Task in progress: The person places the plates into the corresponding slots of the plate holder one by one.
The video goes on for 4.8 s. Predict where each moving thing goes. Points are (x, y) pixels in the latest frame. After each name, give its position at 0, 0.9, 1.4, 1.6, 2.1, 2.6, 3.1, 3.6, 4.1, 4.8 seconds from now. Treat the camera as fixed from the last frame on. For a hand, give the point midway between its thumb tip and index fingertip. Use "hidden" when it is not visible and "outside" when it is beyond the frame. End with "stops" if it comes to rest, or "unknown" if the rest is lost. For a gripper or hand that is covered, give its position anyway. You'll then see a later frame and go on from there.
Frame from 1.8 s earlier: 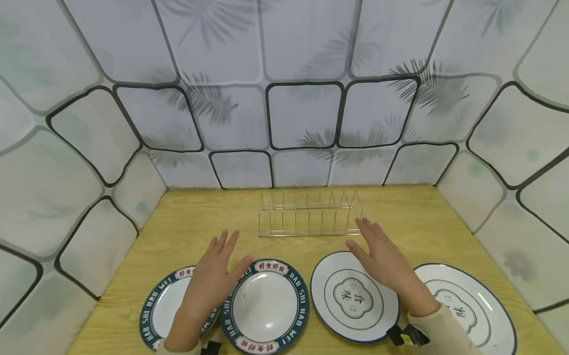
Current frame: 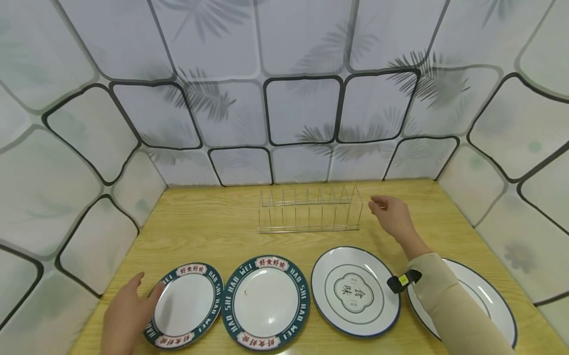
small teal-rimmed plate: (183, 305) (183, 305) (183, 305) (181, 305) (182, 304) (182, 301) (181, 286) (193, 260) (208, 238) (223, 212)
left hand: (153, 278) (146, 296) (151, 301) (151, 302) (150, 302) (147, 296) (144, 281) (160, 259) (178, 234) (195, 209)

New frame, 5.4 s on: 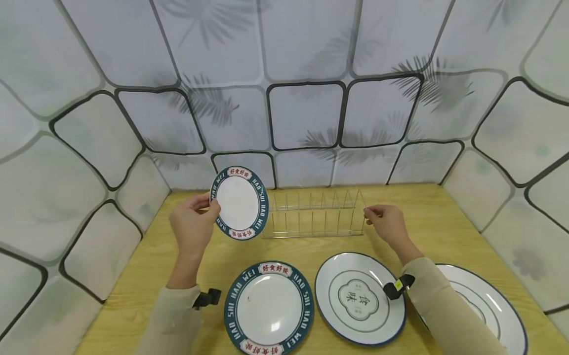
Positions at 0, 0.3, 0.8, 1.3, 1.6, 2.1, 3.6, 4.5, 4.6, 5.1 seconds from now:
small teal-rimmed plate: (239, 203) (244, 200) (251, 198) (256, 197) (258, 196) (262, 195) (268, 202) stops
left hand: (215, 198) (222, 194) (233, 191) (243, 188) (246, 185) (253, 183) (264, 190) (252, 197) (249, 200) (238, 220)

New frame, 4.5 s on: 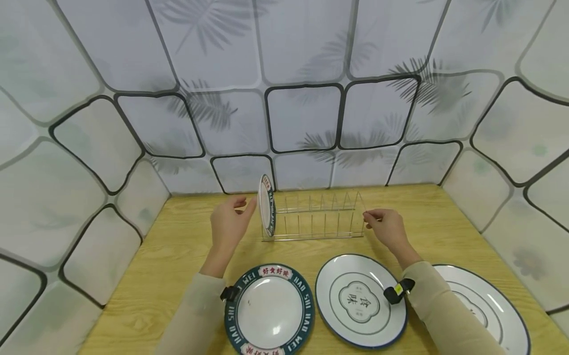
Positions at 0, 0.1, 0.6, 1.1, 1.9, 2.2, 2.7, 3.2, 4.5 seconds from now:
larger teal-rimmed plate: (269, 310) (269, 310) (269, 310) (269, 310) (269, 310) (269, 310) (269, 310) (266, 310) (259, 273)
left hand: (252, 200) (248, 203) (238, 222) (235, 248) (234, 280) (238, 284) (238, 290) (235, 288) (226, 255)

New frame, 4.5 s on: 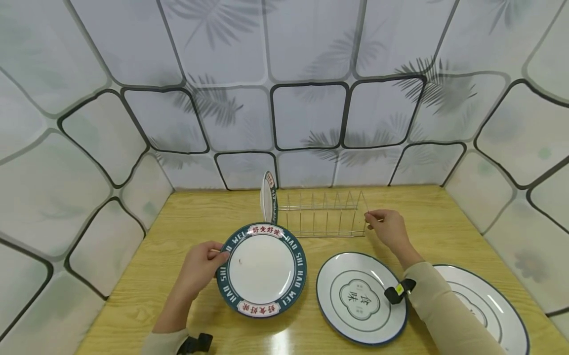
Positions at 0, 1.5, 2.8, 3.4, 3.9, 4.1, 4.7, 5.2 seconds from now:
larger teal-rimmed plate: (261, 269) (265, 193) (272, 179) (275, 184) (277, 189) (279, 189) (281, 199) (281, 199)
left hand: (229, 251) (234, 189) (255, 178) (263, 179) (266, 182) (269, 181) (273, 191) (273, 190)

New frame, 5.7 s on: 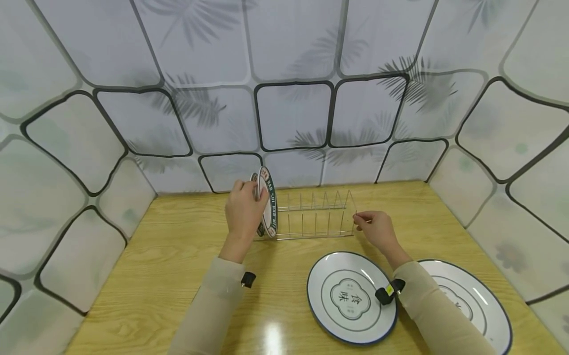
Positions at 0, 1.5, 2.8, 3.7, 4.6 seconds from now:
left hand: (261, 188) (235, 201) (251, 221) stops
right hand: (355, 217) (361, 221) (357, 230) (347, 250) (328, 295)

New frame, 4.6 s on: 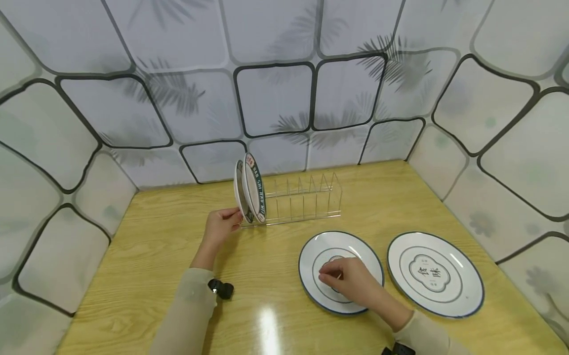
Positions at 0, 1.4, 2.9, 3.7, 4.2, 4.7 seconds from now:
white plate with thin blue rim: (340, 272) (336, 264) (313, 230) (303, 218) (296, 205) (287, 190)
right hand: (318, 275) (318, 295) (317, 244) (311, 221) (304, 205) (296, 189)

